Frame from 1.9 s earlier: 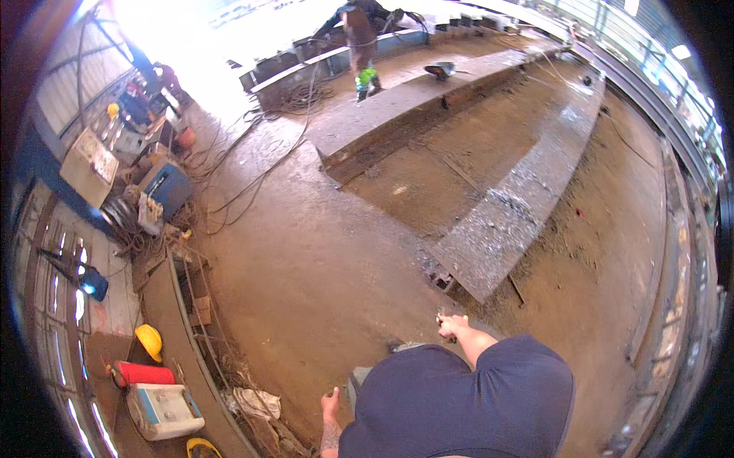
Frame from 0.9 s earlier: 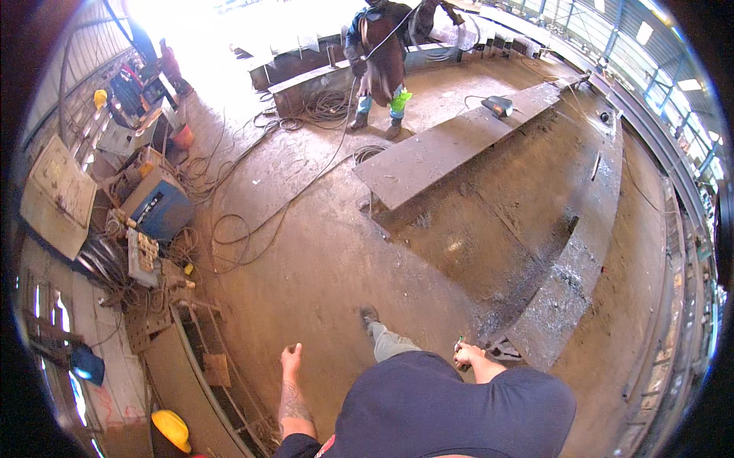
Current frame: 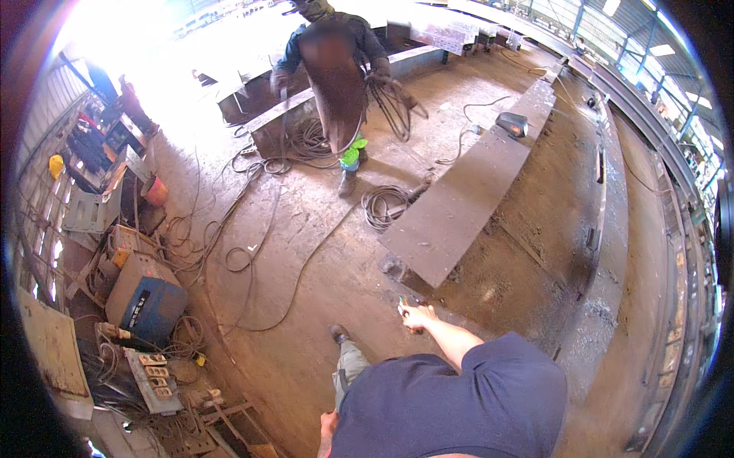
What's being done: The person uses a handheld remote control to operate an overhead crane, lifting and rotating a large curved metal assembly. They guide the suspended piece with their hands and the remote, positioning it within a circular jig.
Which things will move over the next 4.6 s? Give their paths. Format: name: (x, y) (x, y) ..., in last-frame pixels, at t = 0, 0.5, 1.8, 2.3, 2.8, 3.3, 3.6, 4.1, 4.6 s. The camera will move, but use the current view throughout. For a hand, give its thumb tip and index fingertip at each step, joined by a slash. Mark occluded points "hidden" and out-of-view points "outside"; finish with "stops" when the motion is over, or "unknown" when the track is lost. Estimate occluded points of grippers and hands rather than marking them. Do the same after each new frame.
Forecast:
yellow crane remote control: (407, 314) (417, 315) (379, 208) (359, 184) (347, 190) (345, 169) (345, 157) (342, 165) (337, 168)
left hand: (337, 409)/(334, 415) (261, 301)/(252, 306) (279, 234)/(271, 242) (279, 236)/(274, 244) (276, 249)/(274, 261) (274, 227)/(271, 235) (266, 198)/(261, 205) (208, 72)/(200, 67) (203, 58)/(201, 48)
right hand: (406, 323)/(404, 312) (408, 321)/(415, 315) (370, 214)/(377, 210) (353, 190)/(358, 186) (345, 195)/(348, 190) (355, 166)/(354, 162) (344, 165)/(341, 162) (344, 172)/(342, 169) (343, 170)/(339, 171)

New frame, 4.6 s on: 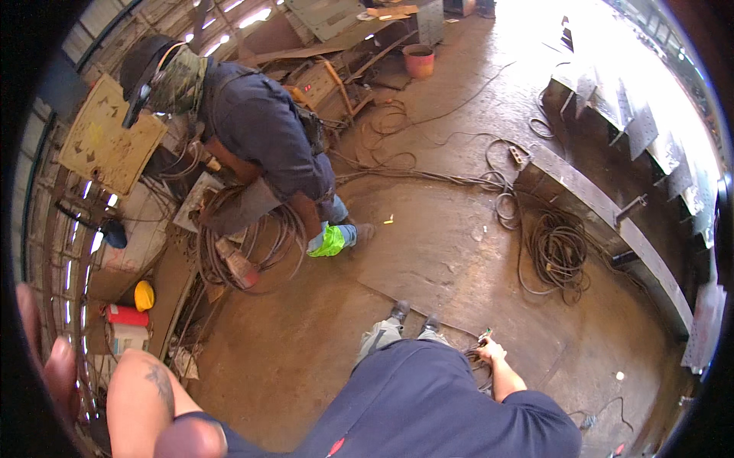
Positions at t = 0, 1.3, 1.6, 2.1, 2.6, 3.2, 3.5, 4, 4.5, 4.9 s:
yellow crane remote control: (484, 341) (478, 327) (473, 317) (478, 320) (498, 323) (490, 341) (484, 352) (452, 380) (492, 341) (541, 305)
left hand: (262, 376)/(280, 346) (376, 356)/(447, 290) (361, 208)/(374, 146) (303, 263)/(335, 221) (322, 275)/(334, 268) (359, 207)/(373, 200) (390, 207)/(402, 210) (433, 236)/(429, 238) (464, 257)/(456, 253) (446, 247)/(436, 230)
right hand: (477, 353)/(482, 342) (472, 340)/(475, 327) (466, 326)/(471, 315) (471, 329)/(475, 318) (492, 336)/(495, 324) (478, 352)/(486, 341) (471, 354)/(480, 349) (442, 375)/(452, 376) (486, 339)/(490, 339) (537, 300)/(541, 299)

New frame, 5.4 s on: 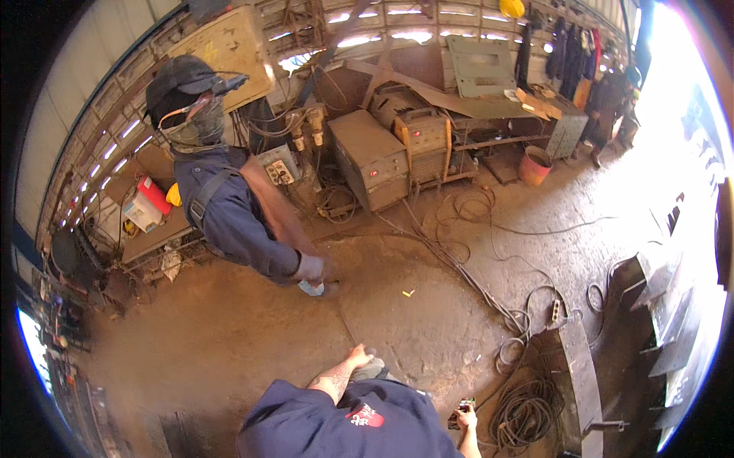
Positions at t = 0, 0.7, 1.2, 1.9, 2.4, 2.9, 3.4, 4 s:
yellow crane remote control: (463, 412) (372, 450) (347, 444) outside outside hidden outside (628, 397)
left hand: (374, 357)/(363, 347) (341, 315)/(338, 313) (431, 351)/(432, 345) (401, 366)/(401, 355) (413, 385)/(415, 378) (392, 359)/(392, 348) (374, 341)/(372, 333) (392, 311)/(387, 307)
right hand: (455, 412)/(464, 407) (369, 448)/(378, 448) (345, 435)/(347, 440) outside outside unknown

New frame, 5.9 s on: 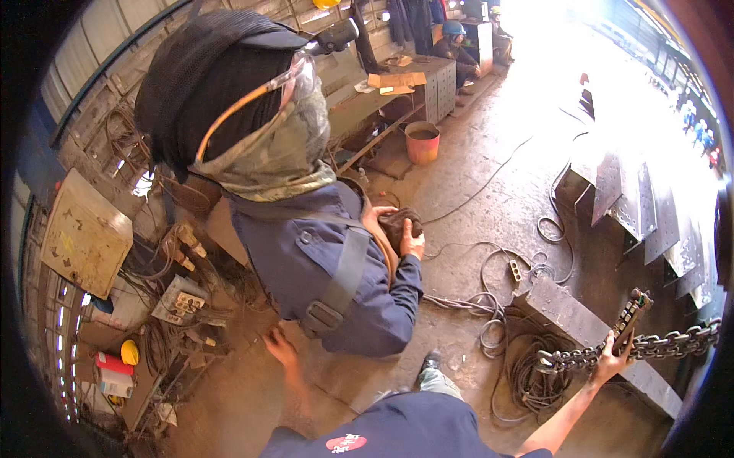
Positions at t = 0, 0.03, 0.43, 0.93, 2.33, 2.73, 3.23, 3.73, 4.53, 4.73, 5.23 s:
yellow crane remote control: (627, 321) (629, 317) (635, 271) (633, 237) (638, 191) (626, 154) (613, 127) (612, 112) (626, 111) (630, 115) (628, 109)
steel lifting chains with hooks: (648, 347) (651, 342) (662, 292) (709, 227) (690, 183) (662, 152) (630, 133) (631, 113) (636, 114) (638, 120) (636, 111)
left hand: (276, 336)/(277, 334) (270, 330)/(271, 328) (297, 279)/(296, 274) (395, 209)/(383, 199) (461, 188)/(459, 186) (454, 182)/(447, 184) (467, 132)/(463, 137) (478, 146)/(472, 150) (501, 120)/(496, 124) (503, 119)/(497, 122) (529, 90)/(525, 92)
right hand: (613, 333)/(629, 327) (615, 329)/(631, 323) (626, 284)/(640, 279) (621, 252)/(640, 249) (629, 194)/(643, 195) (618, 158)/(631, 157) (605, 129)/(618, 130) (606, 115)/(618, 114) (621, 112)/(628, 112) (626, 117)/(633, 116) (624, 109)/(632, 110)

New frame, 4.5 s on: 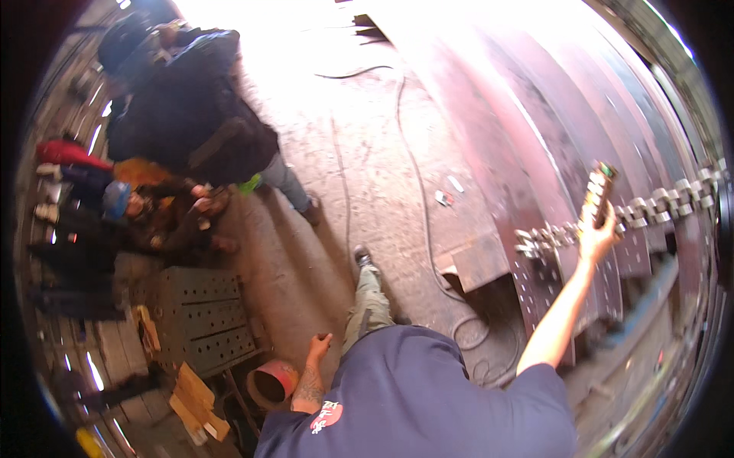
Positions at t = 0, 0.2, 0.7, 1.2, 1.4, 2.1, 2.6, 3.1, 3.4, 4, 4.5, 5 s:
yellow crane remote control: (598, 196) (595, 175) (567, 118) (545, 77) (529, 56) (478, 16) outside outside outside outside outside (326, 24)
steel lifting chains with hooks: (631, 215) (622, 193) (595, 130) (561, 89) (540, 67) (489, 17) outside outside outside outside outside outside
left hand: (331, 334)/(328, 336) (326, 314)/(322, 319) (308, 182)/(303, 185) (320, 172)/(313, 179) (310, 165)/(304, 174) (292, 119)/(288, 127) (285, 78)/(284, 83) (349, 11)/(353, 14) outside outside outside (332, 18)/(332, 21)
right hand: (587, 209)/(606, 201) (588, 185)/(606, 181) (557, 123)/(579, 120) (536, 76)/(554, 80) (520, 56)/(538, 61) (473, 15)/(487, 15) outside outside outside outside outside outside

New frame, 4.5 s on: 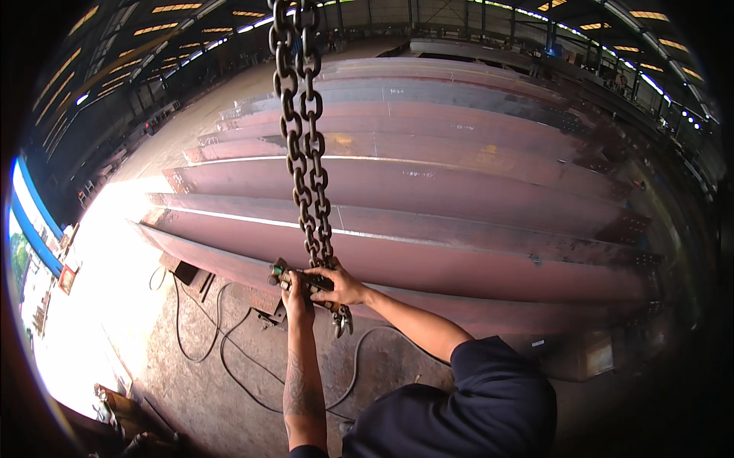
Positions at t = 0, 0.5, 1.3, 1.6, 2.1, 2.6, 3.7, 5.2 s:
yellow crane remote control: (296, 282) (300, 383) outside outside outside outside outside hidden
steel lifting chains with hooks: (307, 172) (348, 197) (366, 224) (350, 231) (331, 238) (333, 253) (338, 256) (361, 281)
left hand: (295, 274)/(298, 271) (300, 370)/(299, 372) (355, 455)/outside outside outside outside outside unknown
right hand: (315, 298)/(308, 272) (335, 289)/(333, 269) (351, 275)/(348, 258) (342, 278)/(341, 261) (336, 297)/(331, 286) (337, 316)/(336, 312) (362, 325)/(361, 322) (375, 367)/(375, 363)

